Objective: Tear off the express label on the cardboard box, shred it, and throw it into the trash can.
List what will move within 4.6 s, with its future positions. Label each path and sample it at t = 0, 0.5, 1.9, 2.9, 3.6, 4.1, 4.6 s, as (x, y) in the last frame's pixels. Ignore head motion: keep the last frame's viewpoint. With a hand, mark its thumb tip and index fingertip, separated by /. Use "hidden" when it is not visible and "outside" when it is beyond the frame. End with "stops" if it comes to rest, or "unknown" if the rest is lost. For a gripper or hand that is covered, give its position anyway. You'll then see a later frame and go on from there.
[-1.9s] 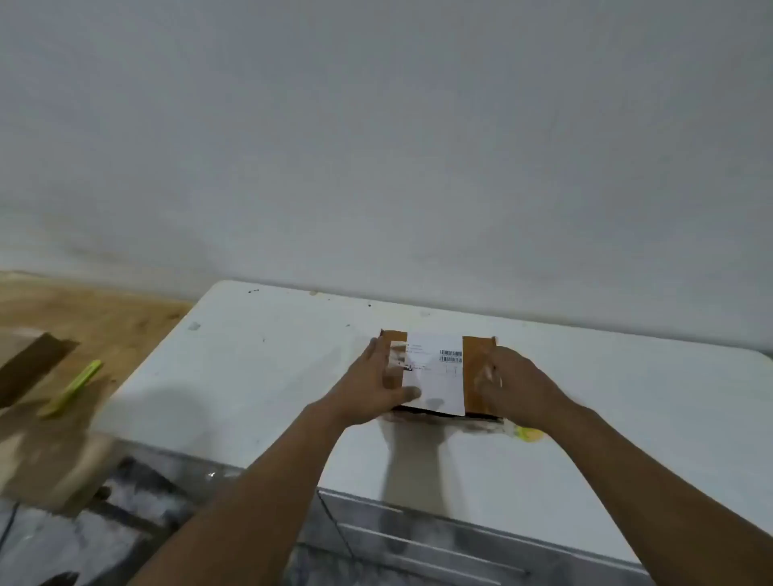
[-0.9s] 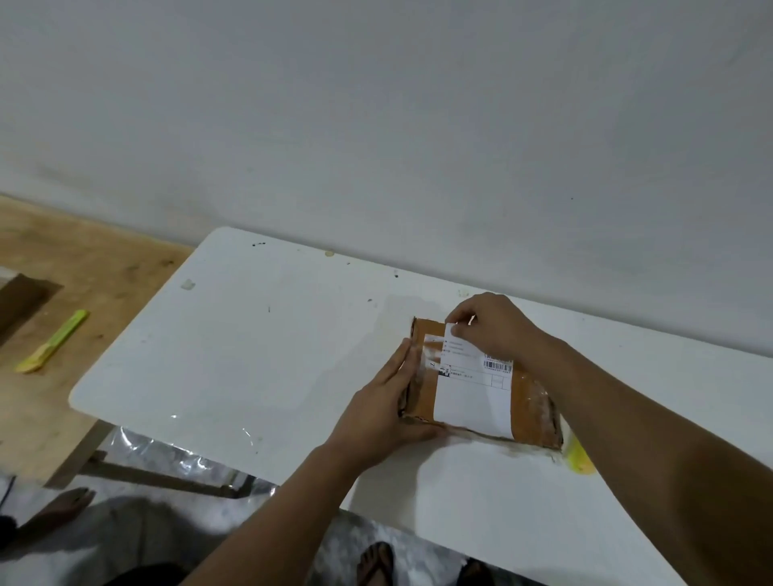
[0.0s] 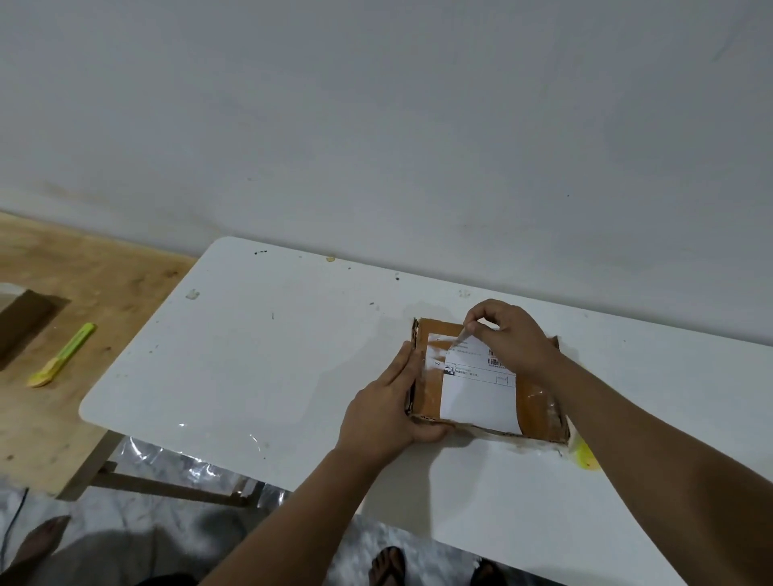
brown cardboard box: (488, 382) (485, 383) (492, 377) (501, 381) (497, 379) stops
white shipping label: (479, 384) (477, 383) (493, 380) (508, 382) (514, 385) (506, 370) (510, 376)
left hand: (456, 427)/(423, 339) (436, 432)/(435, 315) (452, 424)/(451, 308) (476, 415)/(482, 312) (475, 413)/(483, 313) (481, 410)/(478, 308) (485, 415)/(498, 315)
right hand: (470, 319)/(465, 327) (462, 325)/(453, 325) (511, 346)/(509, 348) (536, 361)/(529, 361) (545, 378)/(538, 374) (706, 328)/(708, 334) (544, 335)/(529, 331)

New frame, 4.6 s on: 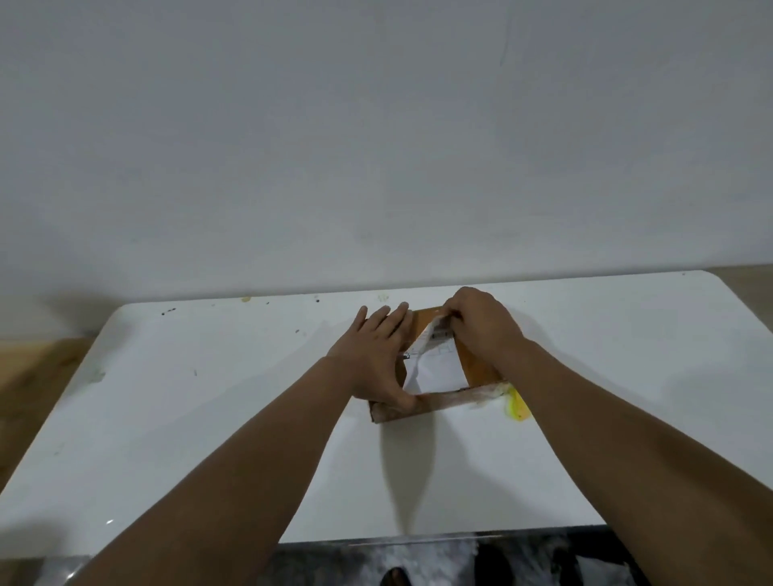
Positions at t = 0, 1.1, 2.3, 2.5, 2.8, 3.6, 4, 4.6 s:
brown cardboard box: (437, 362) (437, 351) (375, 322) stops
white shipping label: (435, 360) (540, 276) outside outside outside outside outside outside
left hand: (421, 402)/(411, 309) (426, 397)/(410, 303) outside outside outside outside outside outside
right hand: (453, 315)/(441, 315) (609, 267)/(622, 283) outside outside outside outside outside outside

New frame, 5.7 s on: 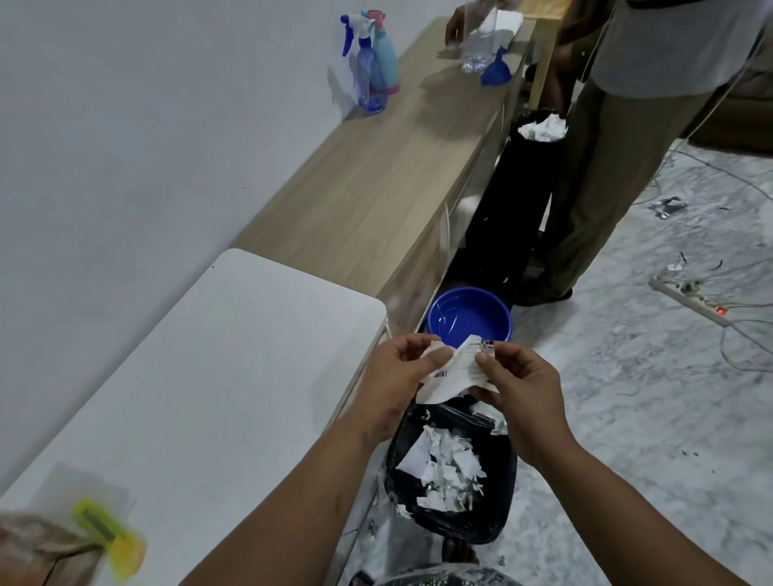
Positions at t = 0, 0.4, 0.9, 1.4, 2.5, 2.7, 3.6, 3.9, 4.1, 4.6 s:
white shipping label: (455, 372) (459, 373) (495, 384) (475, 419) (482, 411) (473, 416) (479, 424) (477, 429) (468, 431) (465, 429)
left hand: (449, 350)/(443, 343) (473, 384)/(454, 353) (474, 371)/(481, 367) (466, 384)/(474, 384) (474, 411)/(475, 380) (465, 415)/(461, 384) (473, 413)/(472, 406) (465, 424)/(466, 422) (461, 424)/(463, 418) (445, 432)/(446, 418)
right hand: (480, 355)/(480, 348) (476, 367)/(484, 370) (469, 385)/(518, 341) (479, 409)/(479, 405) (481, 415)/(501, 358) (488, 415)/(498, 369) (474, 430)/(476, 415) (476, 430)/(474, 430) (475, 433)/(465, 422) (471, 440)/(468, 431)

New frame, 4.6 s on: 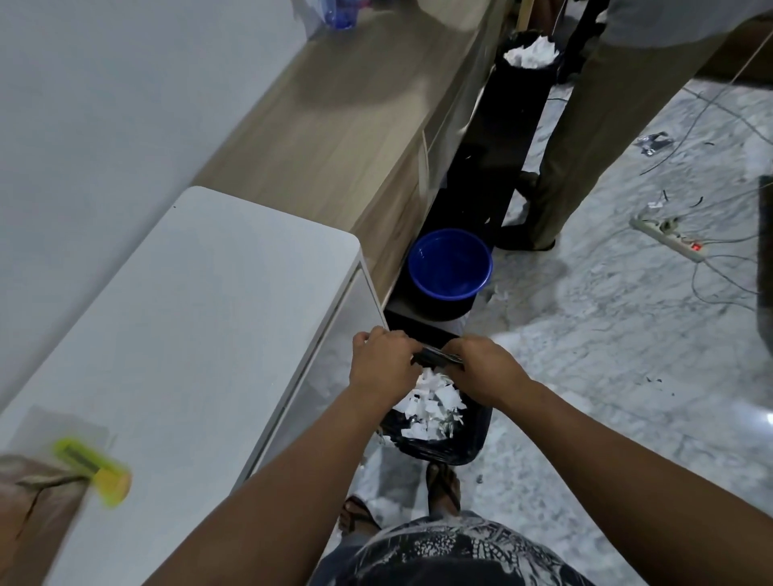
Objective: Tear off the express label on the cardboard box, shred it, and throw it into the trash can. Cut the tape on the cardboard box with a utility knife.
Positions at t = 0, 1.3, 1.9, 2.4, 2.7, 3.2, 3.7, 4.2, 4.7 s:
brown cardboard box: (31, 514) outside outside outside outside outside outside outside outside
yellow-green utility knife: (94, 469) (94, 469) (97, 467) (80, 464) (20, 451) outside outside (40, 514) (73, 498)
left hand: (420, 360)/(421, 347) outside outside outside outside outside outside outside outside
right hand: (445, 366)/(443, 359) (91, 477)/(77, 469) (79, 479)/(102, 455) (79, 480)/(95, 468) (18, 468)/(29, 459) outside outside (49, 522)/(43, 519) (78, 511)/(75, 490)

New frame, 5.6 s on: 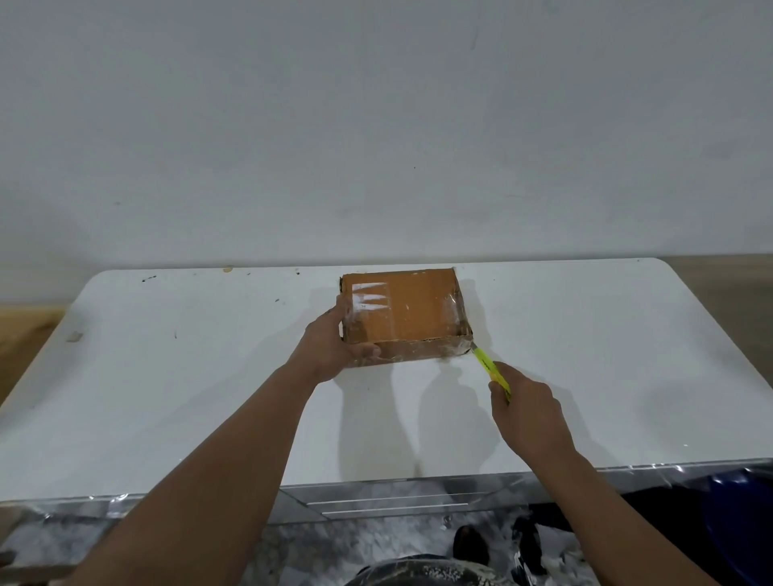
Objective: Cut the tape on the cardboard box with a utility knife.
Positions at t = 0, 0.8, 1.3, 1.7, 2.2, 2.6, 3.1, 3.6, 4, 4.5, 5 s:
brown cardboard box: (405, 314) (403, 309) (390, 311) (385, 313) (385, 308) (378, 306) (378, 308) (378, 308) (378, 310) (368, 313) (316, 324)
yellow-green utility knife: (493, 370) (492, 352) (464, 311) (450, 303) (481, 318) (464, 383) (442, 387) (440, 397) (450, 380) (429, 340) (403, 304)
left hand: (375, 353)/(360, 304) (387, 347)/(351, 303) (355, 353)/(381, 313) (368, 345)/(422, 334) (374, 338)/(423, 322) (384, 344)/(422, 312) (400, 356)/(420, 317) (406, 356)/(421, 314) (379, 325)/(386, 299) (327, 350)/(341, 327) (319, 380)/(333, 353)
right hand: (496, 382)/(490, 367) (499, 362)/(494, 361) (471, 318)/(469, 325) (455, 310)/(456, 320) (488, 326)/(484, 329) (466, 396)/(459, 383) (446, 398)/(441, 380) (446, 408)/(444, 401) (458, 389)/(453, 381) (426, 348)/(417, 345) (398, 309)/(393, 311)

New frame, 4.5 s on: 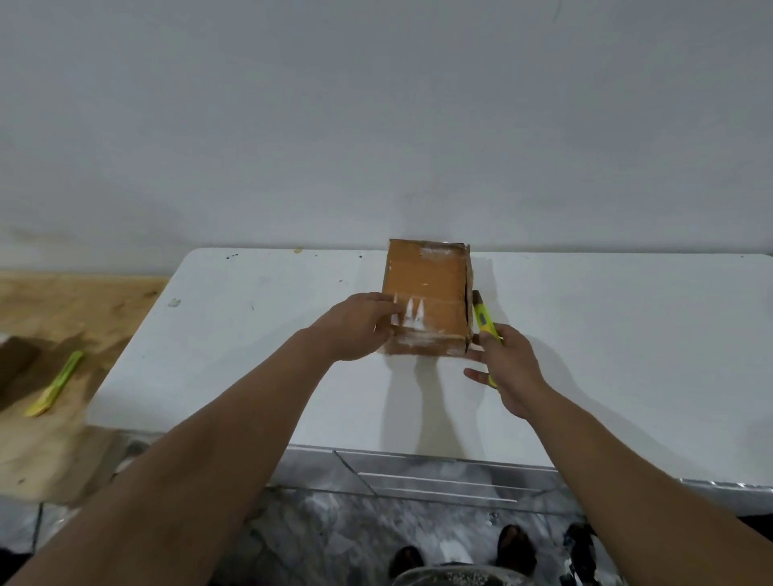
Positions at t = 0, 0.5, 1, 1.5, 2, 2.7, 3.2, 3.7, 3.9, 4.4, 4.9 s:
brown cardboard box: (426, 296) (376, 303) (375, 305) (381, 300) (381, 300) (394, 292) (391, 295) stops
yellow-green utility knife: (487, 326) (462, 289) (472, 317) (466, 374) (457, 376) (474, 346) (486, 318) (452, 372) (443, 390) (449, 378) (450, 378)
left hand: (386, 328)/(400, 308) (377, 356)/(391, 331) (381, 339)/(425, 314) (409, 329)/(441, 297) (414, 332)/(442, 300) (351, 319)/(366, 295) (358, 334)/(382, 324) (375, 337)/(403, 323) (396, 341)/(412, 317) (401, 337)/(417, 315) (401, 331)/(418, 310)
right hand: (484, 334)/(474, 331) (457, 294)/(451, 295) (472, 330)/(466, 326) (468, 387)/(461, 370) (459, 391)/(454, 373) (479, 362)/(479, 357) (493, 331)/(484, 327) (457, 389)/(449, 372) (444, 407)/(437, 386) (454, 399)/(450, 371) (455, 399)/(451, 370)

